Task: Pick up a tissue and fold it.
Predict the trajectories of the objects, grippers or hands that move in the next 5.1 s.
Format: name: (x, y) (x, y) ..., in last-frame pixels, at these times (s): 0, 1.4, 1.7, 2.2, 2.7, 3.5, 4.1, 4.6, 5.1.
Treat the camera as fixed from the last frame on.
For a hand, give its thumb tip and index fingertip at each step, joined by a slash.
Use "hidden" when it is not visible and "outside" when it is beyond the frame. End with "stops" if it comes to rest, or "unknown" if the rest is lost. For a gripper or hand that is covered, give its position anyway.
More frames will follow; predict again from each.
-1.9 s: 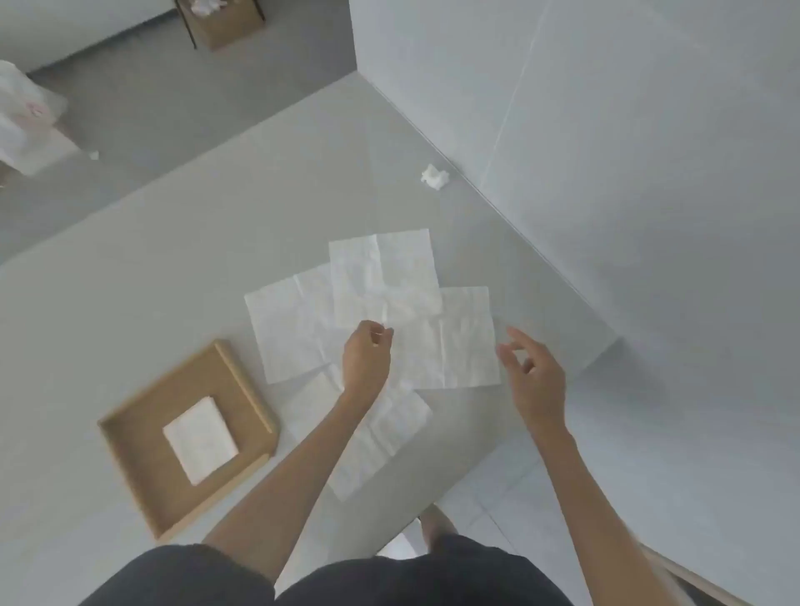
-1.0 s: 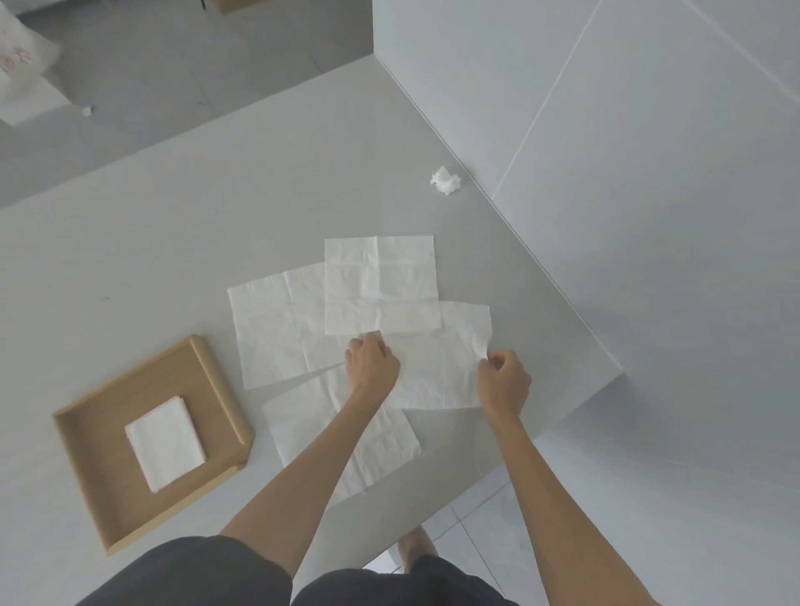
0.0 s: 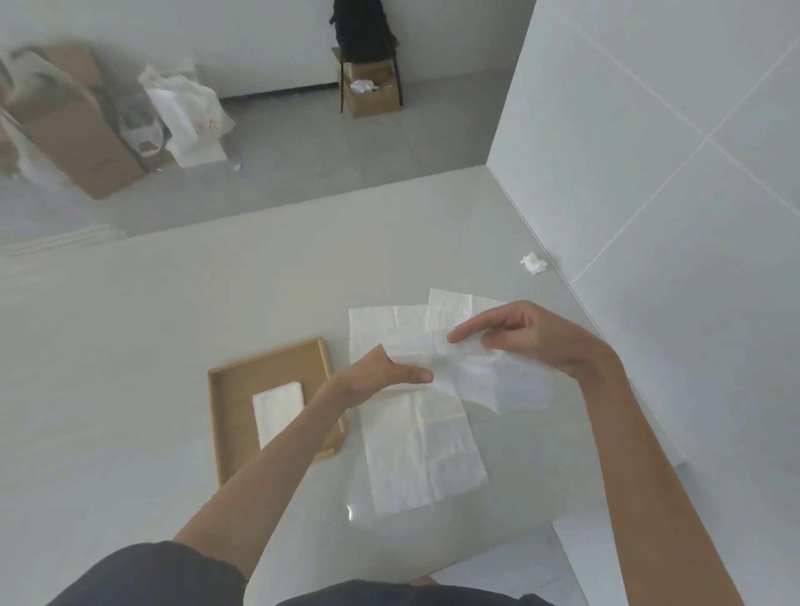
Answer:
white paper tissue: (472, 367) (169, 322) (178, 305) (184, 284) (133, 291) (134, 301) (125, 293) (126, 288) (126, 287)
left hand: (437, 374)/(444, 339) (91, 338)/(110, 326) (64, 326)/(112, 306) (76, 288)/(104, 267) (169, 287)/(170, 295) (78, 283)/(123, 287) (82, 273)/(103, 269) (79, 274)/(98, 266) (79, 275)/(94, 266)
right hand: (488, 343)/(452, 338) (247, 290)/(237, 286) (285, 264)/(240, 274) (263, 230)/(241, 244) (151, 253)/(92, 236) (178, 263)/(165, 257) (164, 239)/(169, 235) (166, 244)/(174, 247) (165, 242)/(176, 227)

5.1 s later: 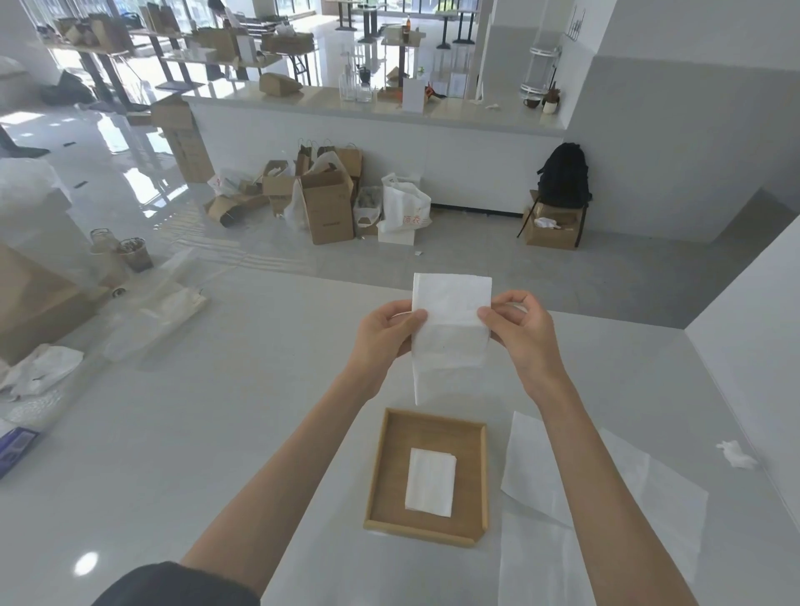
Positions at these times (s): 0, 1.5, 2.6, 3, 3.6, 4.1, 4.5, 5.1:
white paper tissue: (450, 332) (447, 342) (459, 318) (458, 311) (463, 312) (452, 370) (454, 406) (433, 463)
left hand: (422, 314)/(426, 309) (412, 307)/(417, 305) (435, 335)/(441, 319) (424, 323)/(430, 310) (402, 329)/(431, 313) (426, 361)/(428, 352) (447, 412)/(456, 413) (419, 465)/(423, 467)
right hand: (480, 312)/(494, 306) (470, 320)/(478, 281) (482, 333)/(471, 317) (483, 331)/(477, 321) (503, 316)/(502, 315) (481, 363)/(485, 347) (460, 369)/(452, 369) (445, 468)/(447, 455)

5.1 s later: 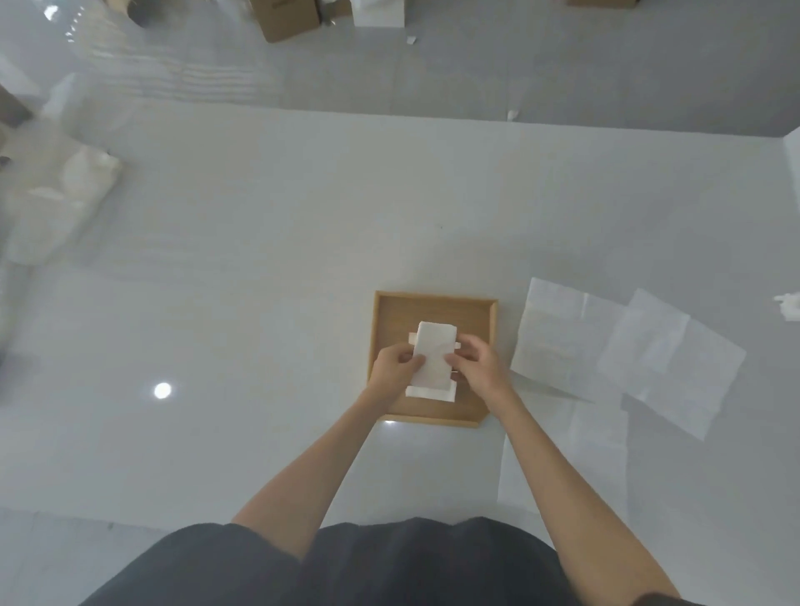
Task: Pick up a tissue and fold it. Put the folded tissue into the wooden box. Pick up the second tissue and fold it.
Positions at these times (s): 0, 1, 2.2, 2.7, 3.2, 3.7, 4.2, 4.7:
white paper tissue: (570, 459) (570, 459) (564, 472) (699, 489) (523, 341) (474, 294) (528, 252) (522, 262)
left hand: (419, 358)/(423, 358) (421, 376)/(423, 339) (512, 434)/(518, 423) (620, 455)/(632, 398) (483, 258)/(479, 251) (394, 247)/(406, 234) (396, 215)/(432, 213) (369, 185)/(422, 193)
right hand: (449, 359)/(450, 342) (437, 378)/(451, 342) (603, 484)/(605, 481) (718, 463)/(687, 398) (653, 297)/(572, 268) (561, 235)/(550, 208) (624, 218)/(638, 210) (668, 213)/(627, 213)

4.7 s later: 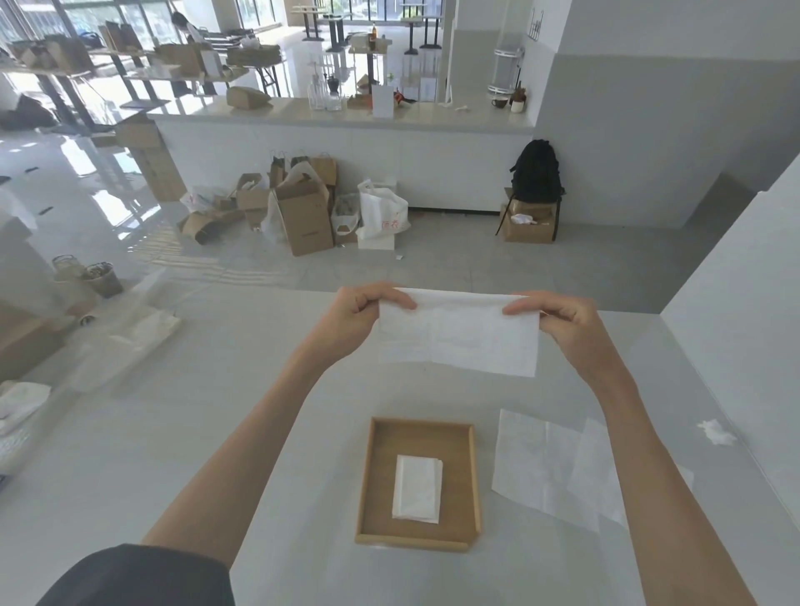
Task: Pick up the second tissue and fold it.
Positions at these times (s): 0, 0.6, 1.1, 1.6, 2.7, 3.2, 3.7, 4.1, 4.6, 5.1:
white paper tissue: (459, 331) (452, 336) (469, 354) (456, 345) (456, 332) (448, 338) (447, 339) (451, 339) (441, 343) (434, 339)
left hand: (382, 307)/(410, 307) (361, 334)/(404, 328) (467, 345)/(453, 366) (427, 319)/(442, 335) (426, 310)/(435, 316) (420, 320)/(428, 270) (419, 328)/(432, 316) (406, 313)/(426, 312) (415, 350)/(418, 330) (440, 353)/(456, 348)
right hand: (536, 320)/(508, 314) (502, 308)/(500, 303) (475, 301)/(460, 293) (482, 320)/(469, 325) (510, 319)/(486, 317) (473, 332)/(469, 321) (474, 327)/(466, 315) (483, 325)/(468, 318) (461, 326)/(457, 319) (413, 308)/(407, 295)

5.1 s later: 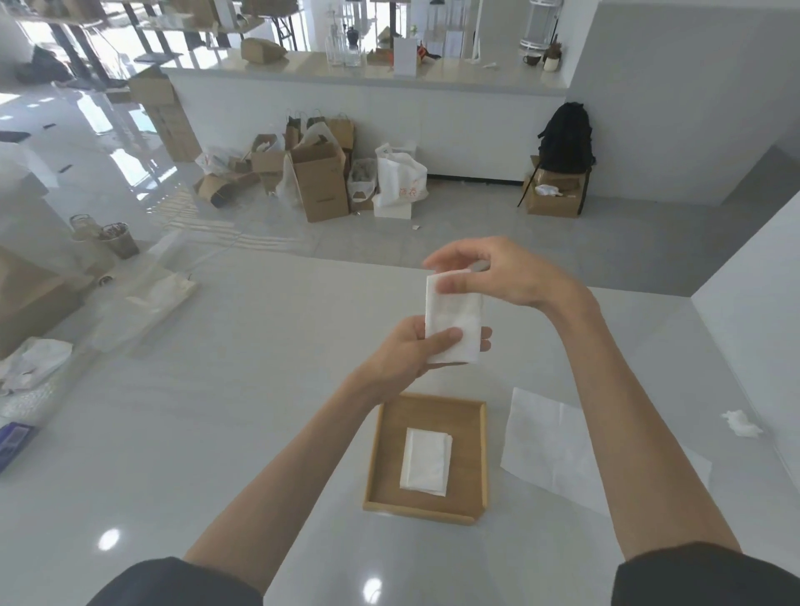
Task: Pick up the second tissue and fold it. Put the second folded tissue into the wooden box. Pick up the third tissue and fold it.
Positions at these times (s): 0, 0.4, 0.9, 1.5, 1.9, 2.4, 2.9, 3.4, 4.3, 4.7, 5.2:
white paper tissue: (454, 317) (437, 323) (430, 337) (425, 452) (429, 460) stops
white paper tissue: (555, 447) (555, 447) (555, 447) (555, 447) (555, 447) (555, 447) (555, 447) (551, 444) (583, 418) (535, 406) (441, 364)
left hand: (459, 331)/(475, 327) (449, 336)/(468, 323) (432, 340)/(450, 334) (412, 447)/(414, 449) (414, 452)/(411, 449) (411, 452)/(402, 448) (415, 467)/(415, 434) (417, 452)/(414, 422) (507, 397)/(481, 382) (492, 373)/(493, 365) (392, 365)/(370, 324)
right hand: (432, 283)/(426, 269) (437, 304)/(414, 256) (498, 270)/(481, 297) (441, 458)/(441, 458) (445, 463)/(447, 463) (453, 444)/(450, 444) (433, 480)/(446, 431) (542, 487)/(542, 470) (619, 403)/(596, 390) (614, 359)/(560, 365) (485, 353)/(491, 320)

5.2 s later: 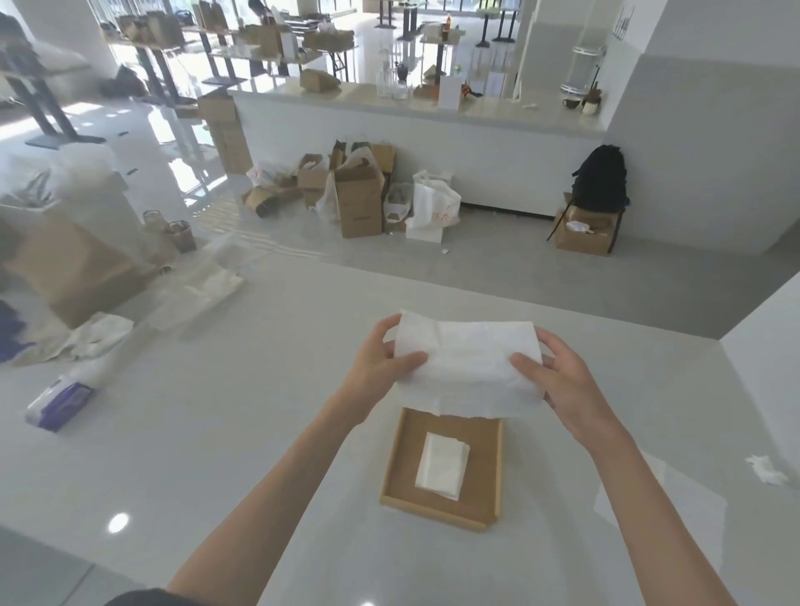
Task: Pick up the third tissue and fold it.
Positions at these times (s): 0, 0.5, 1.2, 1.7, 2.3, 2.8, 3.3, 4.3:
white paper tissue: (469, 365) (480, 355) (478, 344) (462, 346) (470, 338) (458, 340) (461, 330) (432, 317)
left hand: (427, 355)/(410, 319) (432, 348)/(426, 300) (428, 327)/(433, 315) (448, 364)/(443, 328) (456, 325)/(471, 326) (436, 315)/(424, 295) (435, 313)/(437, 314) (440, 328)/(448, 314)
right hand: (513, 352)/(520, 326) (534, 338)/(548, 304) (537, 337)/(535, 330) (491, 326)/(488, 328) (513, 273)/(514, 256) (491, 322)/(489, 307) (491, 316)/(495, 316) (472, 327)/(487, 300)

